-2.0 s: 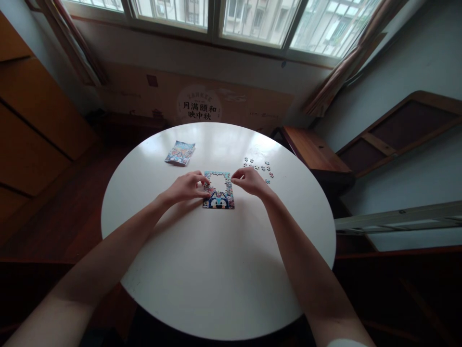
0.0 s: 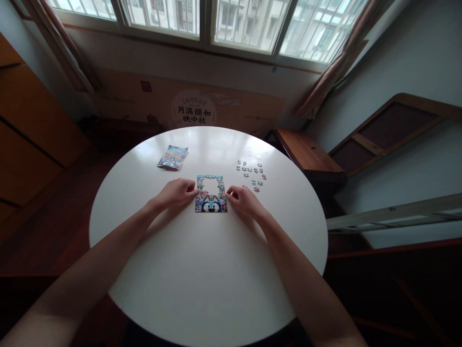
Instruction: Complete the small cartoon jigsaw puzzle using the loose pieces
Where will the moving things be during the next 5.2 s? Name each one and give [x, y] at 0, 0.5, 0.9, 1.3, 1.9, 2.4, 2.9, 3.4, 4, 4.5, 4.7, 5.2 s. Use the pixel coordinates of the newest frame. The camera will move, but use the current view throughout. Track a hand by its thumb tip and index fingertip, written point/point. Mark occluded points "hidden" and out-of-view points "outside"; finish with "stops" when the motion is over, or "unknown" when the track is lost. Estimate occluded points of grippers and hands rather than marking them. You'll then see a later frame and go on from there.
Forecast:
small jigsaw piece: [256, 171] [256, 171] [256, 171] [256, 171] [256, 171] [255, 171] [256, 170] [216, 182] [210, 186] [210, 187] [209, 189] [209, 192]
right hand: [226, 195]/[226, 198] [226, 195]/[226, 198] [227, 195]/[226, 198] [226, 193]/[226, 196] [255, 171]/[255, 168] [255, 175]/[256, 173] [255, 174]/[257, 170] [220, 183]/[217, 179] [216, 186]/[209, 183] [213, 187]/[208, 188] [212, 190]/[207, 190] [212, 190]/[207, 192]

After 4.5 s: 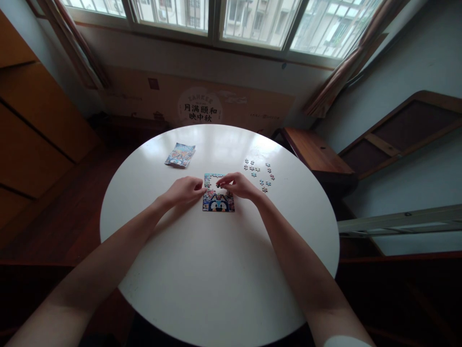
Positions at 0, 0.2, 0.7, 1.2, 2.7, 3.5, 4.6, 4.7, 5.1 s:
right hand: [221, 186]/[215, 186] [220, 188]/[215, 189] [220, 189]/[214, 191] [219, 191]/[216, 192] [234, 195]/[232, 195] stops

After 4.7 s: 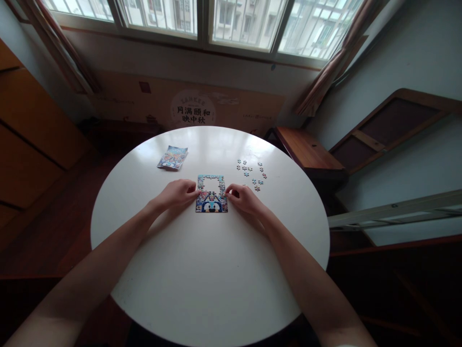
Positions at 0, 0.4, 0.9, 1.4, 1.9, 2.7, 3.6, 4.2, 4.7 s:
right hand: [227, 195]/[225, 196] [228, 195]/[225, 196] [232, 188]/[230, 189] [270, 180]/[264, 175] [268, 180]/[265, 174] [262, 182]/[260, 182] stops

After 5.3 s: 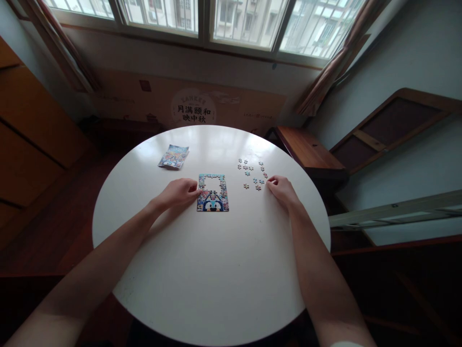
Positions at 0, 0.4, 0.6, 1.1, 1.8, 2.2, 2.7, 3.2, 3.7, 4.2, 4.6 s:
small jigsaw piece: [245, 168] [245, 168] [245, 168] [245, 168] [245, 166] [231, 169] [218, 187] [217, 190] stops
right hand: [268, 183]/[266, 184] [268, 184]/[266, 184] [269, 179]/[268, 179] [249, 168]/[248, 167] [246, 167]/[246, 167] [229, 170]/[230, 167] [218, 190]/[217, 188] [218, 190]/[217, 190] [218, 190]/[217, 188] [224, 185]/[221, 186] [258, 176]/[251, 167]

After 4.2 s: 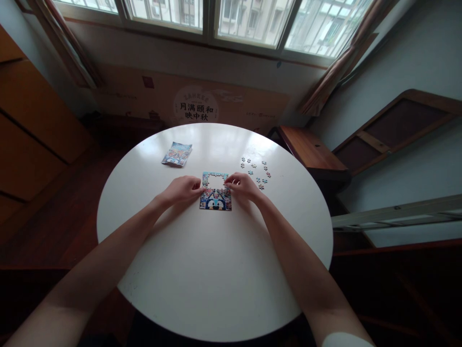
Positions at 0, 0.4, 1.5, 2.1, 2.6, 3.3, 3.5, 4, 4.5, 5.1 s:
small jigsaw piece: [261, 186] [261, 186] [261, 186] [261, 186] [261, 186] [261, 186] [261, 187] [261, 186] [223, 178] [217, 184]
right hand: [227, 184]/[224, 184] [261, 175]/[254, 167] [284, 175]/[279, 171] [280, 175]/[276, 172] [279, 175]/[275, 173] [259, 186]/[262, 184] [259, 190]/[262, 185] [261, 191]/[262, 186] [223, 179]/[221, 179] [218, 186]/[216, 186]

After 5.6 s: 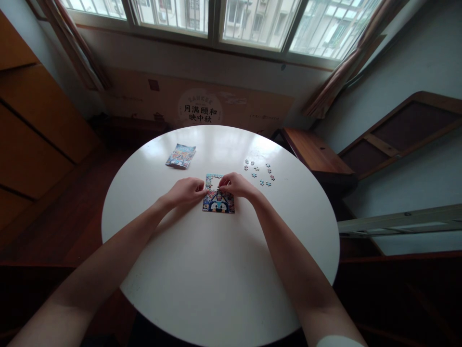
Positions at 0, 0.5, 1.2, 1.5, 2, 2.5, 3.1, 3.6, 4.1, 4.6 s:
small jigsaw piece: [246, 168] [246, 168] [246, 168] [246, 168] [246, 168] [246, 168] [245, 168] [245, 169] [236, 169] [213, 185]
right hand: [221, 189]/[218, 189] [220, 189]/[220, 186] [234, 195]/[235, 195] [234, 195]/[235, 196] [234, 195]/[235, 197] [275, 181]/[275, 182] [244, 168]/[245, 168] [247, 169]/[244, 170] [237, 170]/[237, 169] [217, 184]/[214, 186]

